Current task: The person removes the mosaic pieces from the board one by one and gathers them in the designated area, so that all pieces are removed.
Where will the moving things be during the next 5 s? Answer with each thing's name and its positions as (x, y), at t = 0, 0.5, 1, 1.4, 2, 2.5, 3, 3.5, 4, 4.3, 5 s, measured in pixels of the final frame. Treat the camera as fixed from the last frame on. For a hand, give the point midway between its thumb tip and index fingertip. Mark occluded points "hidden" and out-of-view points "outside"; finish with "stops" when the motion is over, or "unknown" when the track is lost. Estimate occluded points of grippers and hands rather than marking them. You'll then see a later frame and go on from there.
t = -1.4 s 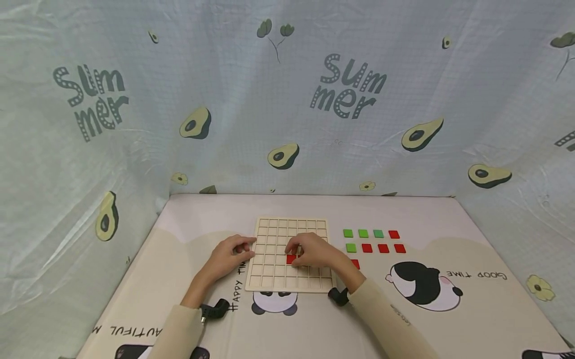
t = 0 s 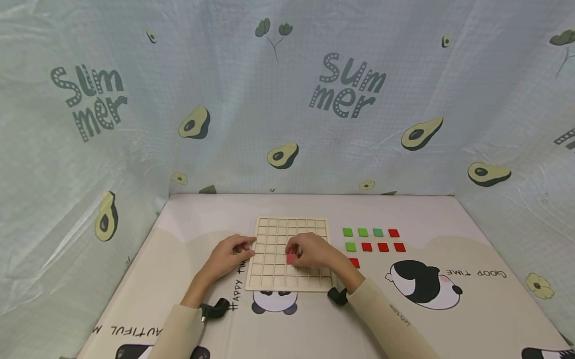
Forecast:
red square mosaic tile: (291, 258) (293, 256) (309, 250) (334, 263) (340, 264) (344, 260) (364, 255) (375, 260) stops
right hand: (286, 259) (287, 257) (303, 251) (327, 254) (335, 263) (341, 261) (359, 257) (370, 262) stops

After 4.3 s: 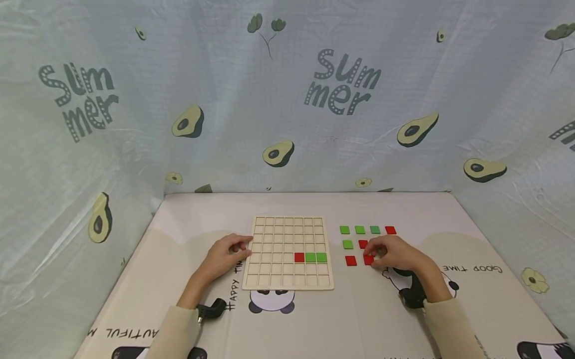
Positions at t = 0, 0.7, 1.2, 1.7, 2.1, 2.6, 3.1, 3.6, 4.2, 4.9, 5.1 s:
right hand: (364, 262) (364, 263) (364, 262) (360, 254) (353, 251) (325, 246) (296, 253) (295, 256) stops

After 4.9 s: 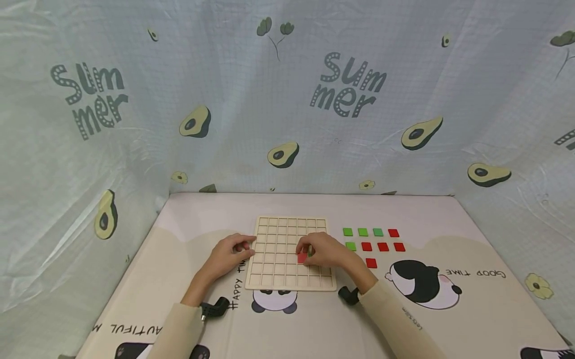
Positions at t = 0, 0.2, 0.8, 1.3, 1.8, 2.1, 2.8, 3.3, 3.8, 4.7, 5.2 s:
red square mosaic tile: (302, 258) (302, 258) (302, 258) (303, 257) (314, 249) (333, 247) (384, 252) (391, 261) stops
right hand: (296, 259) (296, 259) (297, 257) (297, 253) (309, 244) (329, 242) (378, 247) (384, 256) (381, 262) stops

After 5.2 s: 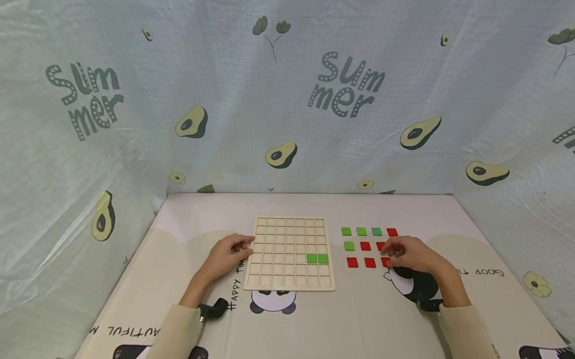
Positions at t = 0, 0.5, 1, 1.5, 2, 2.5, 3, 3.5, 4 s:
right hand: (379, 260) (364, 245) (322, 252) (307, 258) (305, 259) (305, 260) (306, 260) (306, 259) (312, 253)

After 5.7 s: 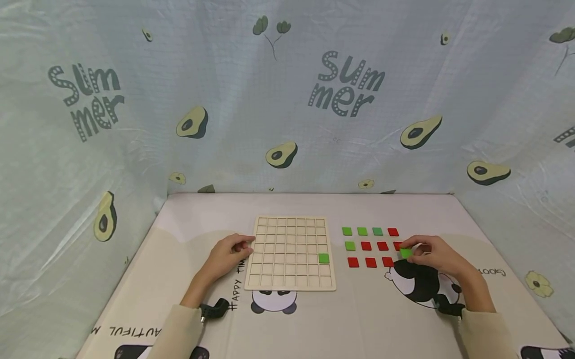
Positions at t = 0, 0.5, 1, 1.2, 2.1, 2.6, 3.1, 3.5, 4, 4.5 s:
right hand: (400, 253) (401, 261) (399, 262) (398, 261) (400, 254) (392, 247) (375, 246) (358, 249) (334, 252) (326, 255)

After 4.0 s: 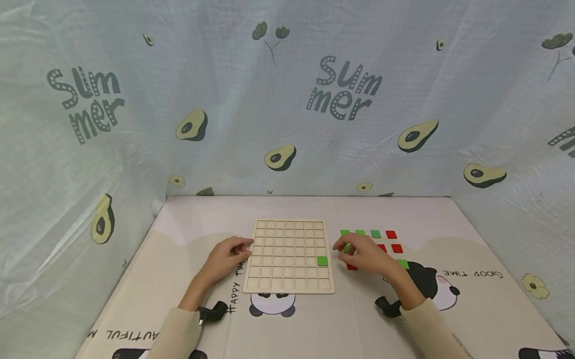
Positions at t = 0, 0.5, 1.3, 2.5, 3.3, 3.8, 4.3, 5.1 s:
green square mosaic tile: (322, 261) (322, 261) (322, 262) (322, 261) (325, 258) (342, 260) (357, 272) (357, 281)
right hand: (333, 254) (324, 258) (321, 262) (316, 263) (318, 260) (337, 261) (351, 274) (352, 282)

